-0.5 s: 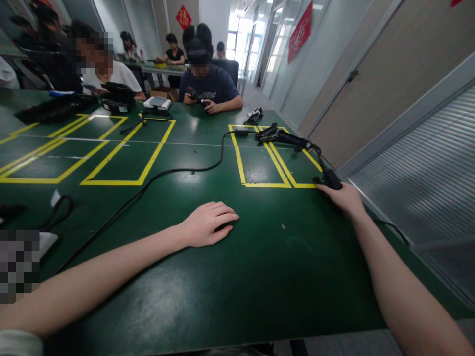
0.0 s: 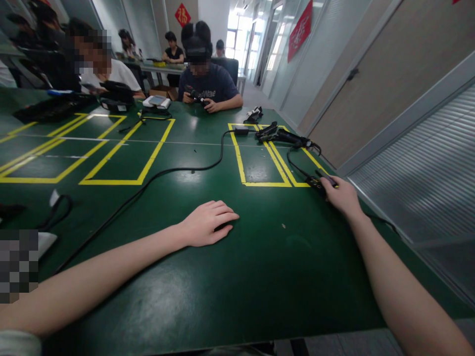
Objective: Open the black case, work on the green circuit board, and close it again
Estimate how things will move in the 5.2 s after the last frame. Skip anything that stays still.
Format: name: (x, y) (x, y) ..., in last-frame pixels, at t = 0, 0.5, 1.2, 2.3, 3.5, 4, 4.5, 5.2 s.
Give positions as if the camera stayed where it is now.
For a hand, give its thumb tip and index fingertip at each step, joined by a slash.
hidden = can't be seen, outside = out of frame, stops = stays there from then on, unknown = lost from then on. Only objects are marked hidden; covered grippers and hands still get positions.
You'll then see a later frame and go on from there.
green circuit board with power cord: (319, 183) (320, 183) (305, 183) (238, 222) (240, 220) (237, 218) (228, 215) (232, 223)
black case lid: hidden hidden hidden (239, 203) (230, 199) stops
black case base: (321, 187) (320, 187) (300, 186) (236, 228) stops
left hand: (232, 226)/(239, 220) (232, 226)/(237, 221) (232, 226)/(235, 225) (230, 239)/(240, 217) (228, 214)/(229, 212) (224, 217)/(228, 214) (214, 219)/(219, 208) (209, 224)/(211, 224)
right hand: (317, 178)/(319, 180) (324, 178)/(331, 173) (295, 186)/(299, 182) (242, 225)/(239, 209) (241, 232)/(233, 211) (242, 223)/(236, 213) (233, 220)/(226, 209) (250, 214)/(245, 219)

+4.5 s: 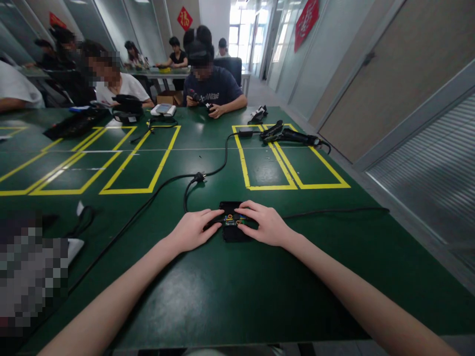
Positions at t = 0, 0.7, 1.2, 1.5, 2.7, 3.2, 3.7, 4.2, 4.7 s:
green circuit board with power cord: (234, 220) (236, 228) (235, 235) (236, 234) (233, 240) hidden hidden hidden hidden
black case lid: (232, 206) (232, 206) (232, 206) (232, 206) (225, 229) (223, 233) (226, 229) (233, 232) (228, 233)
black case base: (236, 233) (236, 233) (232, 232) (232, 233) (228, 240) (222, 239) (224, 234) (231, 237) (222, 240)
left hand: (220, 224)/(225, 213) (214, 230)/(217, 229) (216, 234)/(216, 235) (219, 236)/(225, 234) (225, 244)/(229, 224) (227, 247)/(233, 224) (230, 241)/(228, 227) (230, 244)/(231, 229) (232, 243)/(232, 229)
right hand: (239, 225)/(232, 214) (253, 219)/(249, 224) (248, 229)/(254, 239) (249, 225)/(254, 235) (244, 243)/(242, 253) (241, 246)/(236, 258) (241, 240)/(238, 255) (241, 226)/(250, 235) (230, 214)/(262, 231)

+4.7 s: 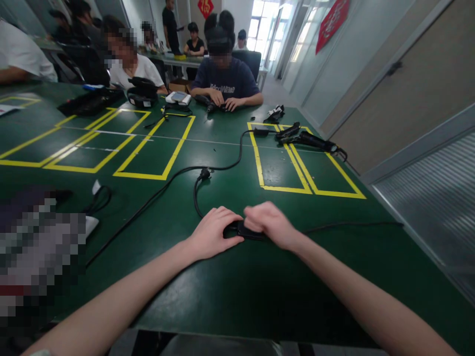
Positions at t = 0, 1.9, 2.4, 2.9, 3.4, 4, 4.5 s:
green circuit board with power cord: hidden hidden hidden hidden (259, 240) (266, 223) (272, 213)
black case lid: (250, 228) (341, 189) (341, 190) (295, 213) (233, 244) (235, 229) (245, 225)
black case base: (250, 234) (341, 193) (340, 195) hidden hidden hidden (226, 234)
left hand: (242, 239)/(243, 225) (234, 235)/(240, 231) (234, 235)/(240, 231) (234, 235)/(240, 231) (243, 259)/(244, 236) (228, 221)/(223, 228) (239, 244)/(241, 219)
right hand: (264, 209)/(286, 230) (331, 191)/(338, 187) (332, 194)/(351, 180) unknown

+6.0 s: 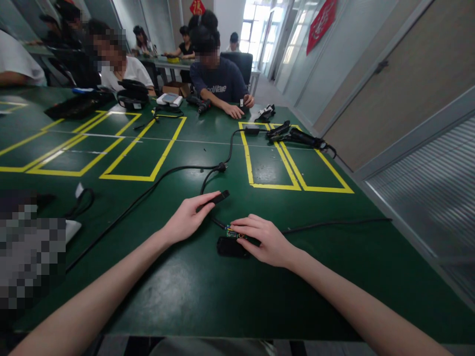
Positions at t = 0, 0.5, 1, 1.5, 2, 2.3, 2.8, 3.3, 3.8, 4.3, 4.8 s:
green circuit board with power cord: (235, 232) (235, 229) (233, 223) (229, 217) (229, 217) (230, 217) (229, 217) (229, 221) (229, 204) stops
black case lid: (232, 247) (232, 247) (232, 247) (229, 231) (229, 230) (231, 227) (229, 233) stops
black case base: (216, 200) (229, 212) (227, 205) stops
left hand: (215, 204)/(223, 194) (216, 222)/(228, 214) (218, 222)/(219, 219) (214, 218)/(214, 219) (213, 218)/(215, 218) (213, 217)/(216, 218) (213, 219)/(216, 218) (214, 220)/(212, 220) (213, 203)/(213, 204) (210, 203)/(212, 203) (209, 206)/(212, 205)
right hand: (238, 239)/(227, 234) (240, 236)/(230, 233) (244, 229)/(237, 221) (236, 242)/(235, 230) (240, 238)/(238, 232) (243, 228)/(240, 230) (239, 241)/(236, 233) (248, 222)/(244, 220) (253, 207)/(241, 202) (251, 205)/(239, 200) (252, 208)/(237, 202)

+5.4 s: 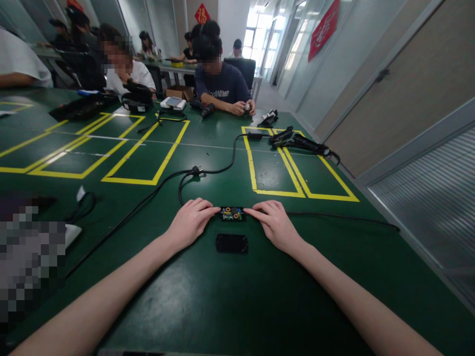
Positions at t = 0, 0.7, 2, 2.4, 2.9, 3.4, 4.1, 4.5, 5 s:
green circuit board with power cord: (232, 214) (233, 215) (233, 212) (233, 214) (233, 217) (234, 224) hidden hidden hidden
black case lid: (232, 243) (232, 243) (235, 220) (235, 214) (234, 206) (235, 215) (235, 219) (234, 222) (236, 232)
black case base: (232, 216) (232, 218) (233, 214) (234, 220) (233, 220) (234, 225) (235, 226) (234, 228) (236, 238)
left hand: (212, 214)/(220, 211) (212, 217)/(224, 211) (220, 221)/(223, 221) (219, 215)/(221, 208) (220, 223)/(227, 208) (221, 225)/(228, 216) (221, 227)/(231, 218) (221, 231)/(228, 220) (223, 239)/(234, 225)
right hand: (260, 216)/(242, 211) (252, 222)/(241, 216) (248, 223)/(242, 223) (249, 220)/(241, 208) (248, 221)/(241, 206) (246, 222)/(240, 213) (248, 227)/(244, 219) (246, 234)/(242, 225) (245, 242)/(243, 232)

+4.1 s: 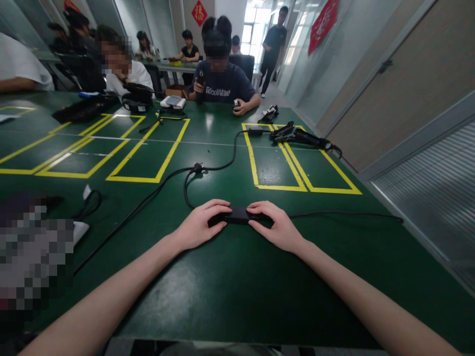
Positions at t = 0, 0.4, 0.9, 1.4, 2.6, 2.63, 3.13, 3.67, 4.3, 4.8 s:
black case lid: (237, 214) (236, 216) (239, 227) (239, 232) (235, 228) (235, 228) (236, 234) (293, 184) (355, 175) (344, 185)
black case base: (237, 221) (237, 222) (239, 233) (239, 237) (235, 234) (235, 234) (236, 239) (292, 189) (353, 179) (343, 189)
left hand: (224, 222)/(233, 213) (224, 226)/(231, 215) (226, 234)/(236, 220) (232, 240)/(238, 226) (242, 238)/(231, 236) (241, 239)/(231, 235) (240, 245)/(226, 240) (237, 249)/(244, 220) (235, 255)/(242, 235) (235, 254)/(242, 235)
right hand: (250, 221)/(246, 214) (248, 228)/(245, 220) (248, 236)/(245, 227) (243, 242)/(238, 230) (247, 239)/(235, 232) (246, 241)/(235, 231) (241, 247)/(233, 230) (295, 188)/(289, 176) (336, 176)/(346, 171) (332, 186)/(344, 193)

